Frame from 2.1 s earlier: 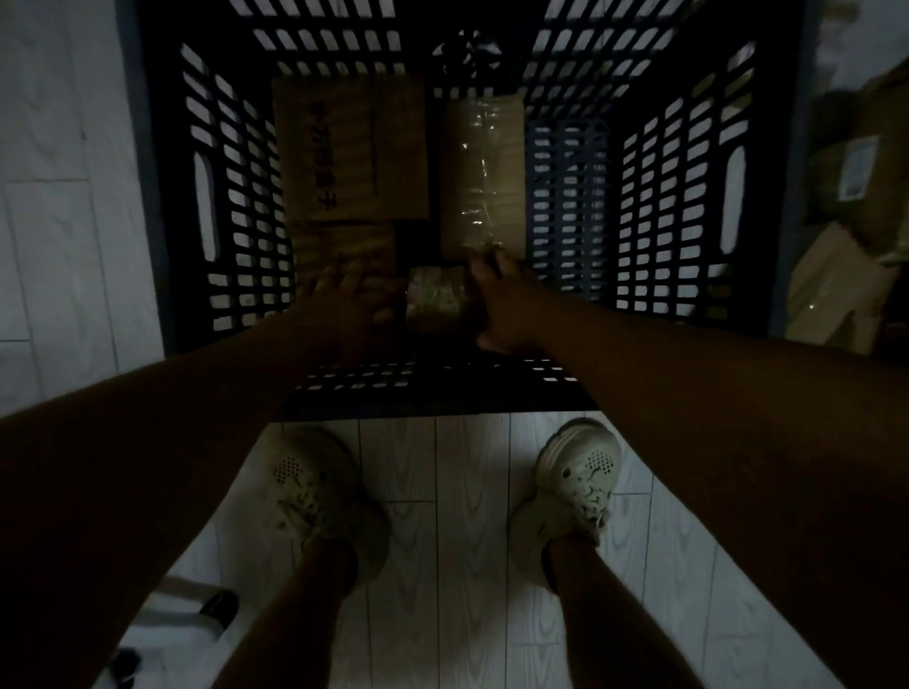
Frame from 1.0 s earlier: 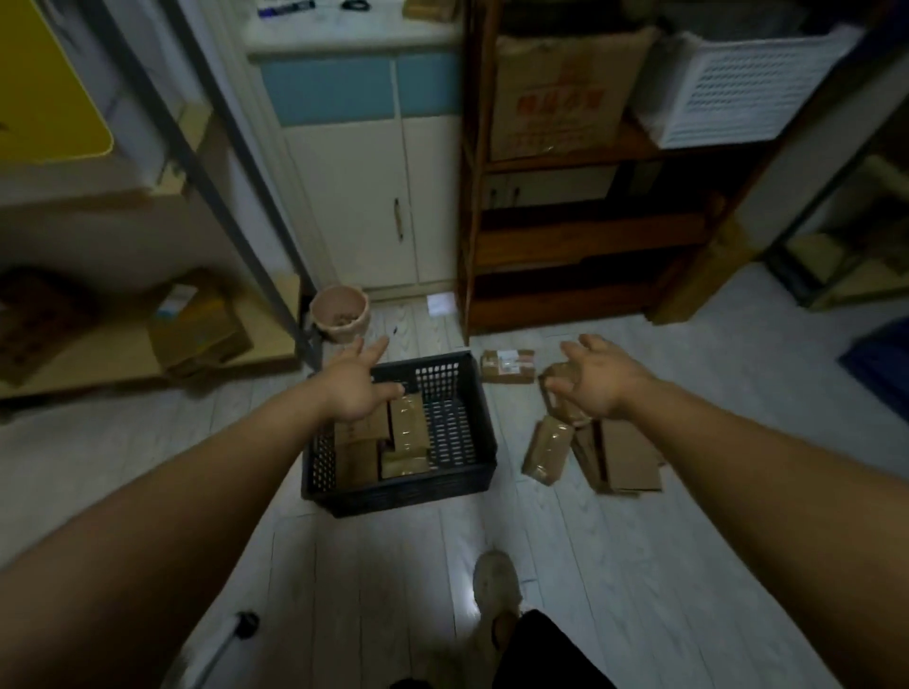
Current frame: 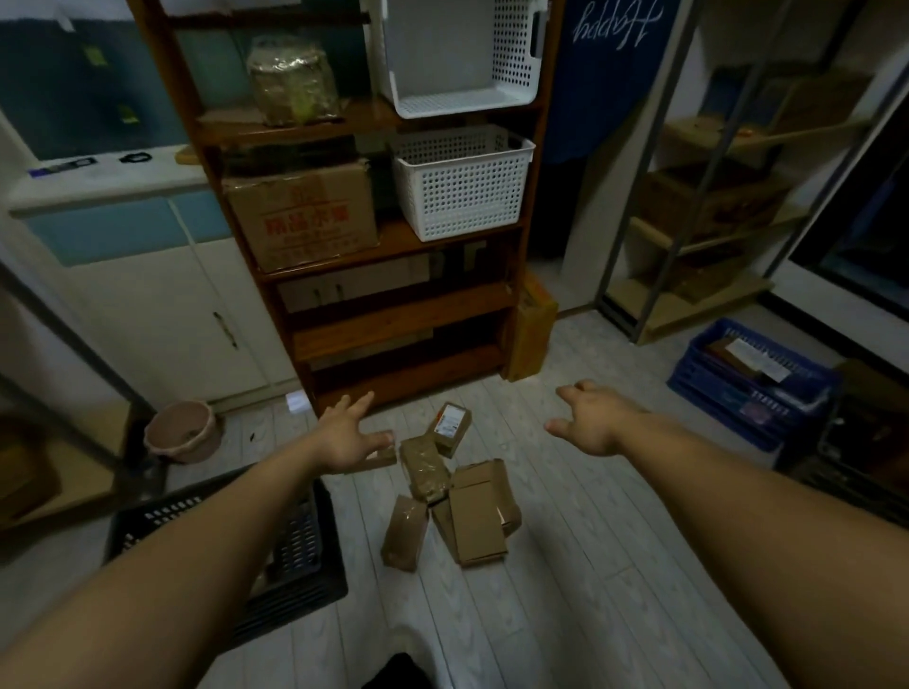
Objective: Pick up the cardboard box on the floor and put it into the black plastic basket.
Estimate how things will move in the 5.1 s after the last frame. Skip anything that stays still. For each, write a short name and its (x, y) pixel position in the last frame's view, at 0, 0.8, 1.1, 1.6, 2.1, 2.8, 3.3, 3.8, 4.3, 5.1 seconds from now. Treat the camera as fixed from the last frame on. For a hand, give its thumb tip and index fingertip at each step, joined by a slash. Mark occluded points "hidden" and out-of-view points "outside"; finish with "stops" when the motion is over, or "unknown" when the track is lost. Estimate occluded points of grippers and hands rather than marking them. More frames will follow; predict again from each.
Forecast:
long tape-wrapped cardboard box: (425, 467) (425, 467) (425, 467) (422, 469) (415, 454) (378, 381) (372, 350) (216, 390) (145, 424) (212, 473)
left hand: (394, 433)/(370, 387) (399, 393)/(374, 396) (410, 433)/(388, 436) (421, 464)/(398, 467) (418, 455)/(397, 445) (369, 369)/(359, 373) (358, 354)/(342, 337) (188, 401)/(159, 380) (86, 439)/(90, 419) (170, 496)/(170, 479)
right hand: (542, 417)/(560, 381) (471, 371)/(476, 365) (451, 414)/(457, 407) (430, 465)/(436, 447) (425, 456)/(426, 438) (381, 362)/(395, 340) (380, 308)/(405, 287) (210, 371)/(219, 338) (92, 494)/(130, 402) (129, 518)/(189, 458)

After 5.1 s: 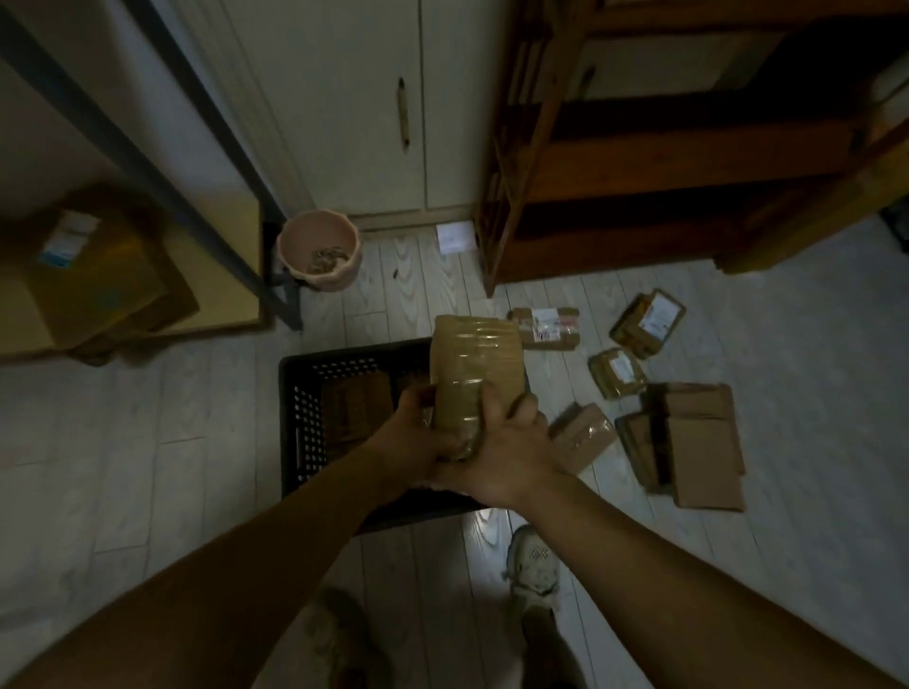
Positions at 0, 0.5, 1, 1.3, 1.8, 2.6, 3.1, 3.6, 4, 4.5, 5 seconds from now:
long tape-wrapped cardboard box: (476, 381) (460, 411) (473, 406) (464, 402) (467, 405) (471, 420) stops
left hand: (468, 438)/(438, 392) (457, 441)/(446, 420) (443, 446)/(428, 411) (439, 450)/(428, 411) (444, 448)/(427, 420) (450, 568)/(406, 449) outside/(896, 604) outside outside outside/(839, 324) (714, 377)/(686, 370)
right hand: (426, 474)/(481, 372) (446, 462)/(472, 398) (459, 444)/(478, 400) (456, 441)/(465, 401) (455, 452)/(467, 410) (617, 520)/(634, 431) outside outside outside outside (749, 369)/(739, 353)

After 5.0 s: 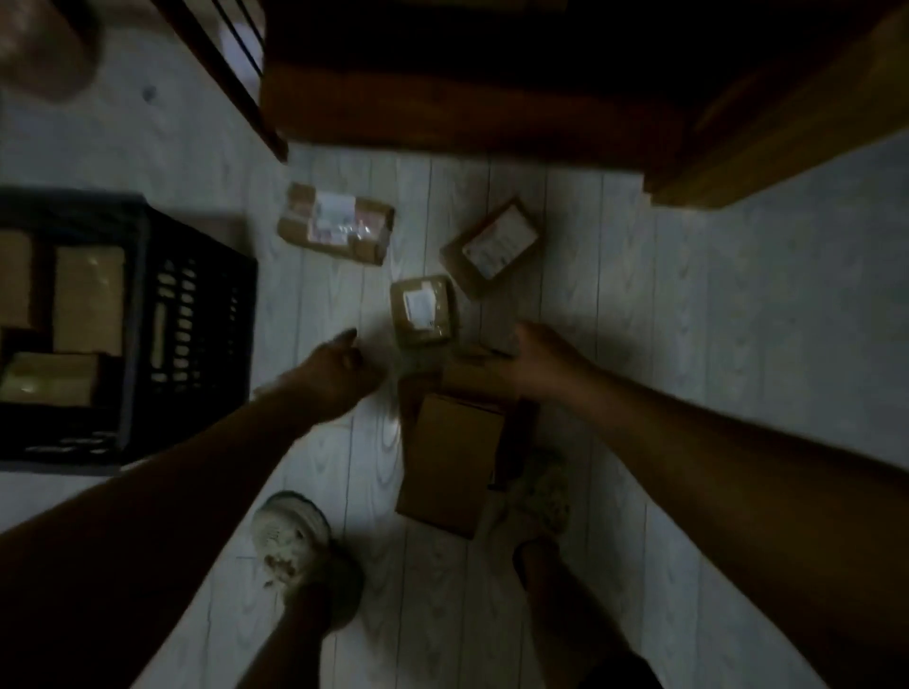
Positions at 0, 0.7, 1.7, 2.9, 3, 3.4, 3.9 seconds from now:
small square taped box with white label: (422, 310) (417, 300) hidden hidden hidden outside (14, 288)
left hand: (384, 365)/(372, 339) (411, 319)/(387, 296) unknown
right hand: (477, 362)/(502, 329) (428, 314)/(439, 287) unknown

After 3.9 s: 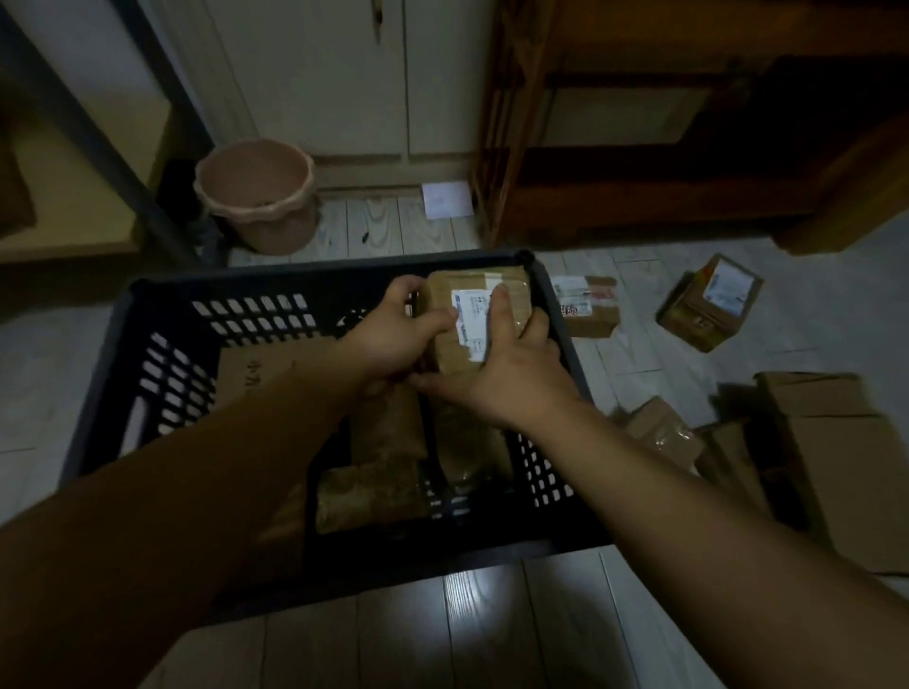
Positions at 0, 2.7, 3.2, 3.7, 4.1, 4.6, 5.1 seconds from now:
long tape-wrapped cardboard box: (470, 445) (456, 396) hidden hidden hidden (466, 388) (466, 388)
small square taped box with white label: (477, 324) (531, 368) (538, 364) (491, 372) (473, 395) (477, 472) (471, 484)
left hand: (452, 310)/(432, 280) (485, 497)/(505, 422) unknown
right hand: (414, 375)/(498, 278) (502, 410)/(548, 310) (508, 414)/(555, 311) (465, 441)/(506, 326) (433, 454)/(473, 359) (483, 515)/(478, 452) (507, 520)/(478, 442)

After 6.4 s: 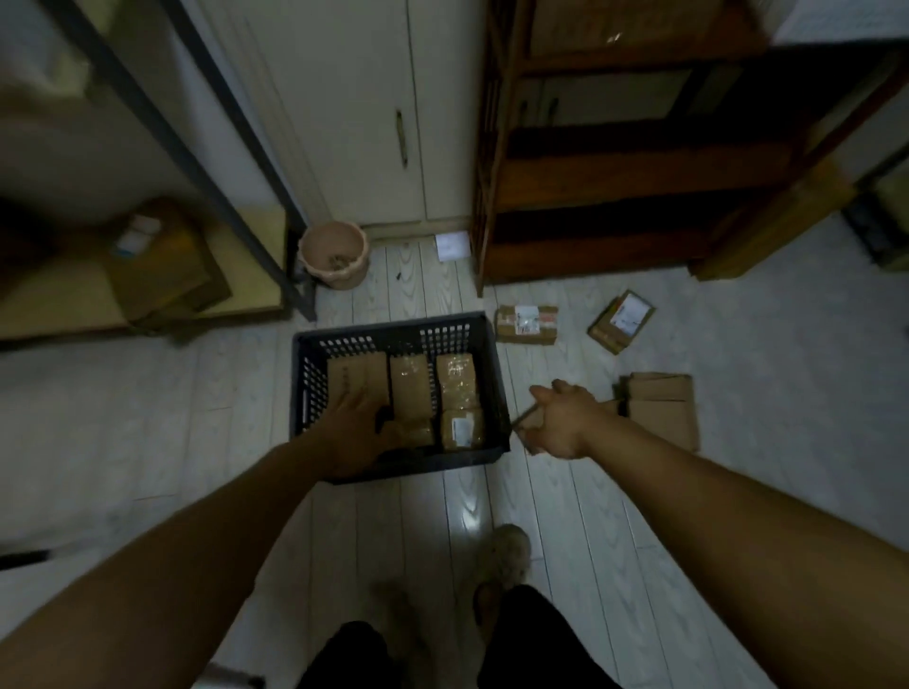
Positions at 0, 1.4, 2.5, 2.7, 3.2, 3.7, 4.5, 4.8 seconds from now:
cardboard box with large shipping label and red sticker: (622, 321) (622, 321) (622, 321) (622, 321) (622, 321) (621, 320) (733, 235) (821, 203)
left hand: (396, 431)/(379, 400) outside (731, 262)/(681, 259) (676, 299)/(638, 299) (612, 334)/(587, 341) (618, 319)/(598, 328) (719, 237)/(670, 228) (810, 220)/(740, 199)
right hand: (515, 436)/(533, 381) outside (803, 214)/(787, 213) (735, 259)/(727, 250) (645, 309)/(649, 292) (634, 319)/(641, 303) (774, 243)/(769, 223) (878, 220)/(866, 172)

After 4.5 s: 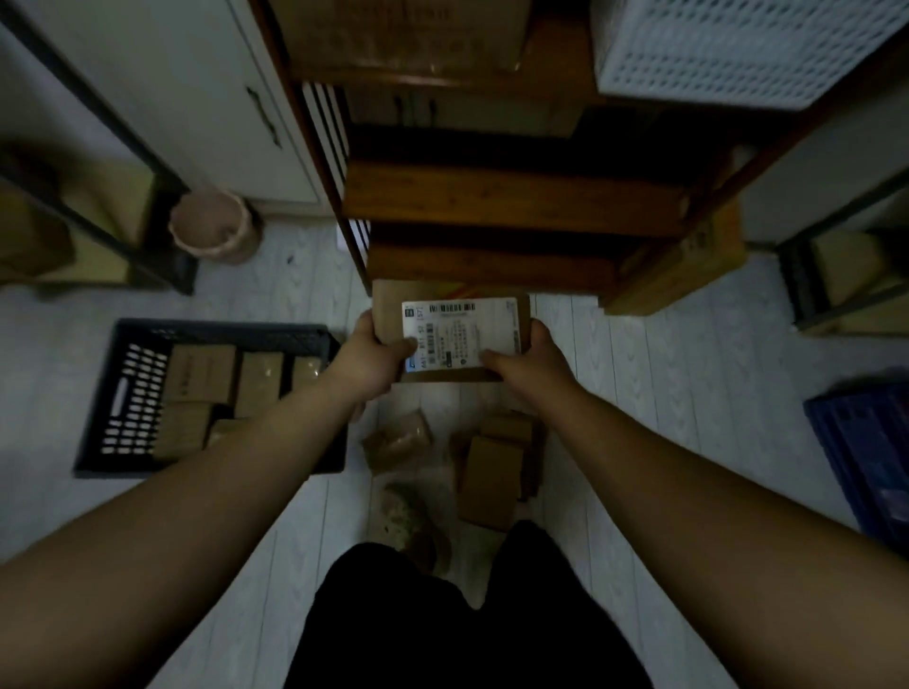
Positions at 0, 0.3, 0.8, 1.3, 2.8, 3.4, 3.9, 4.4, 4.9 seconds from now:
cardboard box with large shipping label and red sticker: (452, 331) (407, 356) outside outside (263, 375) (298, 376) (301, 382) stops
left hand: (412, 337)/(386, 311) (349, 385)/(309, 335) outside outside (247, 397)/(252, 377) (277, 408)/(283, 375) (144, 405)/(151, 362) (4, 488)/(33, 389) (143, 515)/(154, 430)
right hand: (482, 352)/(510, 319) (463, 389)/(494, 318) (49, 571)/(125, 396) outside (256, 405)/(274, 377) (292, 412)/(308, 381) (235, 404)/(276, 382) (236, 506)/(307, 449) (380, 530)/(432, 469)

